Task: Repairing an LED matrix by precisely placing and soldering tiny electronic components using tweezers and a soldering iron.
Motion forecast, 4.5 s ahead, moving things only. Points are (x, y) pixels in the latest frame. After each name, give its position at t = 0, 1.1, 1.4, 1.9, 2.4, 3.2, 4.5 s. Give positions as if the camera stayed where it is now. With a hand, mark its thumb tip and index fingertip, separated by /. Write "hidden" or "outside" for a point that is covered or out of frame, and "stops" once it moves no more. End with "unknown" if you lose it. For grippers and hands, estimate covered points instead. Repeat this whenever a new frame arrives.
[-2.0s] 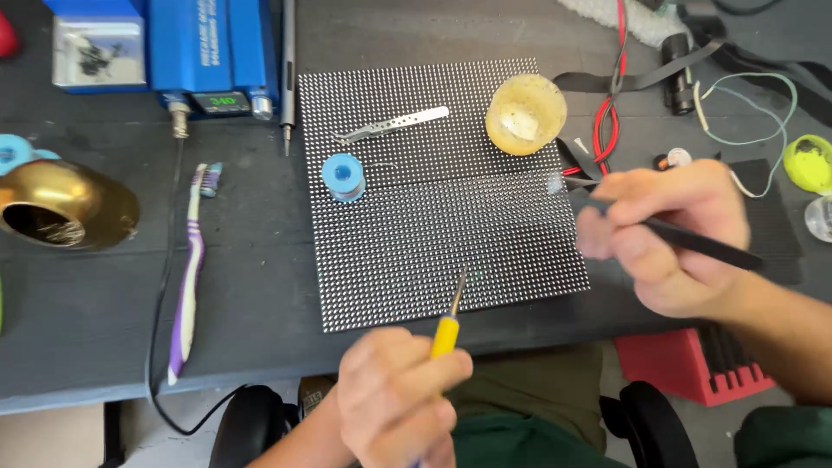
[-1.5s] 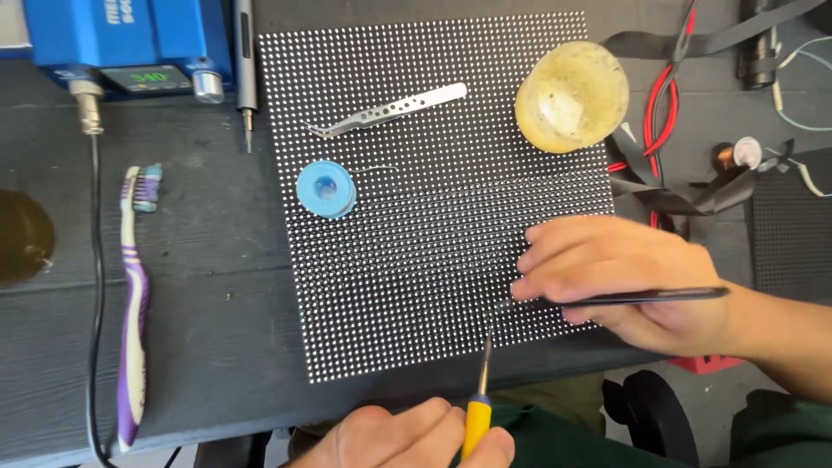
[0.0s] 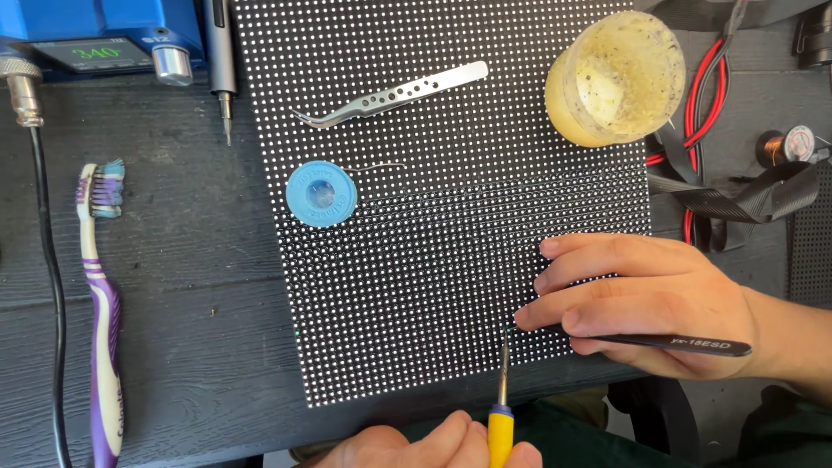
left hand: (526, 459)/(519, 442) (518, 454)/(520, 448) (514, 452)/(519, 446) (512, 443)/(516, 442) (510, 439)/(500, 451) (508, 440)/(507, 448) (510, 434)/(502, 454)

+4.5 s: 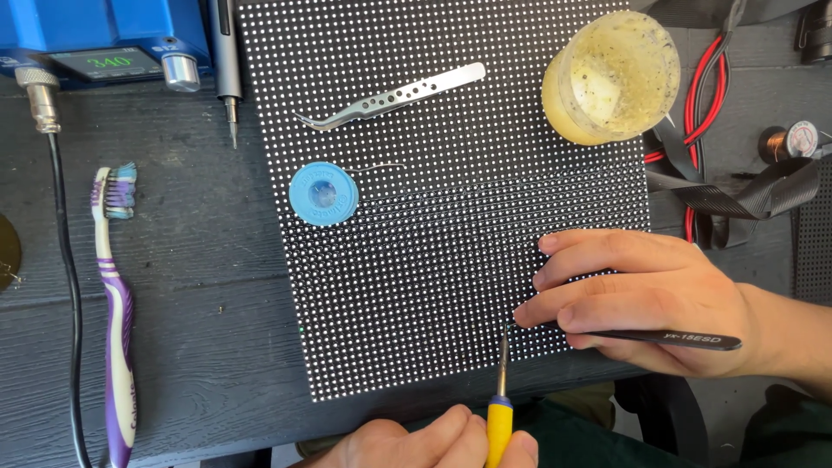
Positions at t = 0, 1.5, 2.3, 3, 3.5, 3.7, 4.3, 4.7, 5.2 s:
soldering iron with yellow and blue handle: (499, 432) (497, 435) (482, 452) (492, 456) (496, 444) (497, 450) (742, 412) outside (698, 433)
black tweezers: (630, 334) (631, 336) (633, 336) (690, 347) (640, 339) (646, 346) outside outside (472, 403)
left hand: (513, 425)/(506, 444) (507, 429)/(497, 449) (500, 453)/(480, 457) (488, 430)/outside (493, 428)/(528, 449) (497, 441)/outside outside outside (513, 387)/(527, 373)
right hand: (587, 342)/(564, 326) (587, 346)/(567, 329) (588, 345)/(570, 326) (632, 360)/(607, 337) (589, 351)/(577, 332) (601, 359)/(581, 337) outside outside outside

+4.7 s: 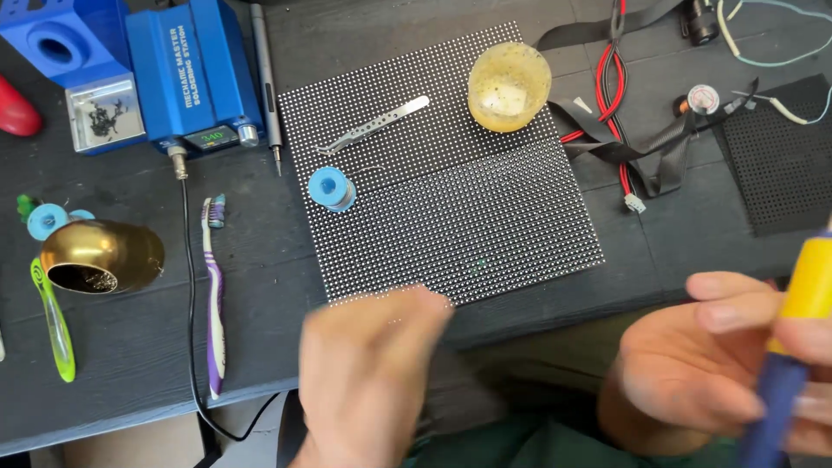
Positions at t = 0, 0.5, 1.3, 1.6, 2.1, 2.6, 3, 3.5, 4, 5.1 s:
soldering iron with yellow and blue handle: (809, 292) (568, 289) (528, 314) (525, 315) (525, 324) (523, 323) (525, 325) (523, 325) (523, 321) (543, 316)
black tweezers: (491, 337) (389, 277) (419, 276) (424, 274) (424, 279) (424, 280) (425, 278) stops
left hand: (439, 328)/(438, 315) (425, 260)/(421, 240) (447, 241)/(449, 238) (450, 240)/(451, 237) (449, 246)/(453, 241) stops
right hand: (731, 410)/(778, 392) (590, 331)/(600, 343) (506, 328)/(529, 341) (504, 328)/(526, 343) (501, 340)/(574, 351) (502, 339)/(576, 348) (501, 338)/(575, 349) (499, 336)/(540, 350) (504, 335)/(523, 348) (522, 326)/(543, 351)

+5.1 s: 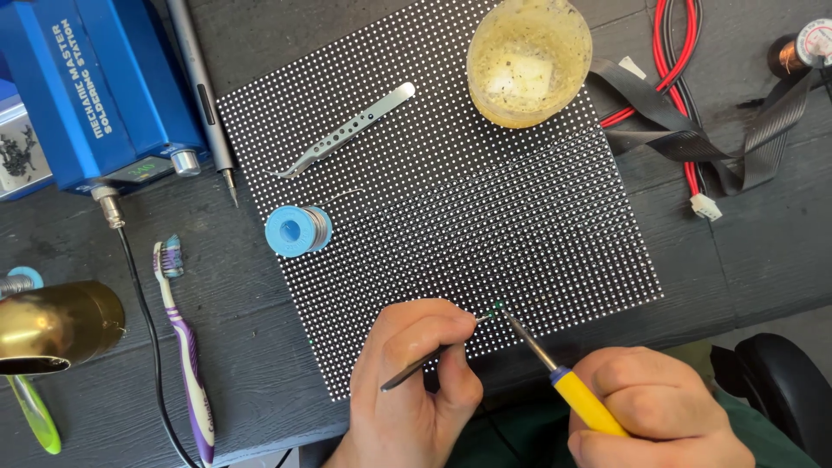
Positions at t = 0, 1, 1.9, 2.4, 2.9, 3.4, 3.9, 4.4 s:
soldering iron with yellow and blue handle: (589, 404) (630, 427) (691, 406) (673, 393) (673, 393) (669, 389) (669, 388) (659, 406)
black tweezers: (432, 355) (368, 282) stops
blue spool of solder wire: (298, 230) (298, 230) (414, 353) (409, 376) (405, 380) (401, 383) (400, 385) (343, 376)
left hand: (456, 348)/(462, 322) (340, 285)/(263, 248) (515, 373)/(447, 373) (491, 364)/(435, 401) (484, 363)/(430, 405) (480, 365)/(426, 408) (480, 365)/(426, 408) (389, 369)/(357, 375)
right hand: (561, 428)/(590, 450) outside outside outside outside outside outside outside

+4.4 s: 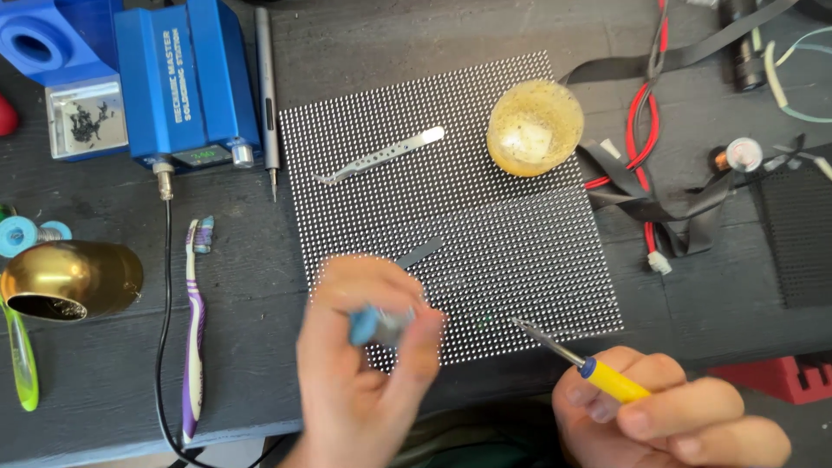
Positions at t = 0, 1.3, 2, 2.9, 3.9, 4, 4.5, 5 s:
soldering iron with yellow and blue handle: (618, 383) (546, 399) (540, 398) (539, 405) stops
black tweezers: (406, 260) (408, 262) (359, 340) (448, 319) (460, 320) stops
blue spool of solder wire: (380, 325) (364, 251) stops
left hand: (427, 311)/(405, 310) (409, 275)/(391, 259) (380, 330)/(366, 297) (476, 323)/(470, 301) (483, 319)/(479, 298) stops
right hand: (711, 465)/(684, 454) (542, 426)/(535, 436) (538, 420)/(534, 436) (513, 417)/(544, 440) (508, 423)/(561, 445) (506, 424)/(546, 439) (512, 422)/(541, 440) (516, 416)/(543, 444)

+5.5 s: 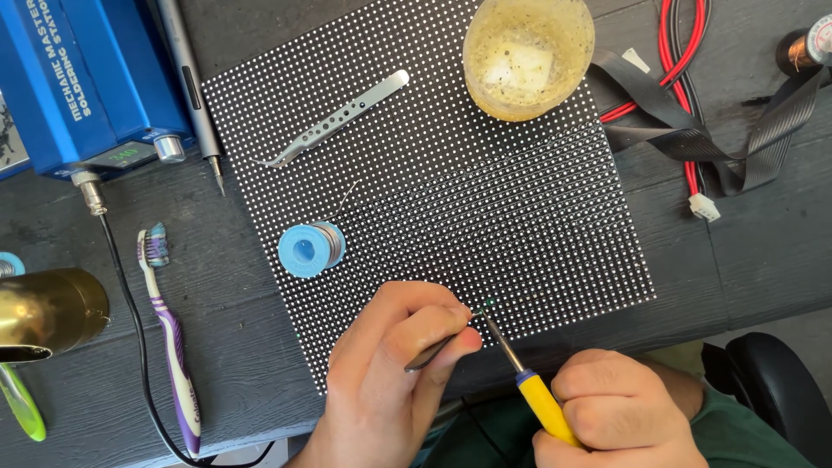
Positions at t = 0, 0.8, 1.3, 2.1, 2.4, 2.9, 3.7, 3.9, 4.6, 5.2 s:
right hand: (533, 404)/(571, 456) (527, 409)/(570, 459) (521, 431)/(548, 453) (521, 430)/(550, 452) (524, 442)/(543, 451) (549, 456)/(545, 451) (559, 454)/(550, 450) (556, 453)/(552, 449) (542, 446)/(546, 453) (531, 440)/(548, 453)

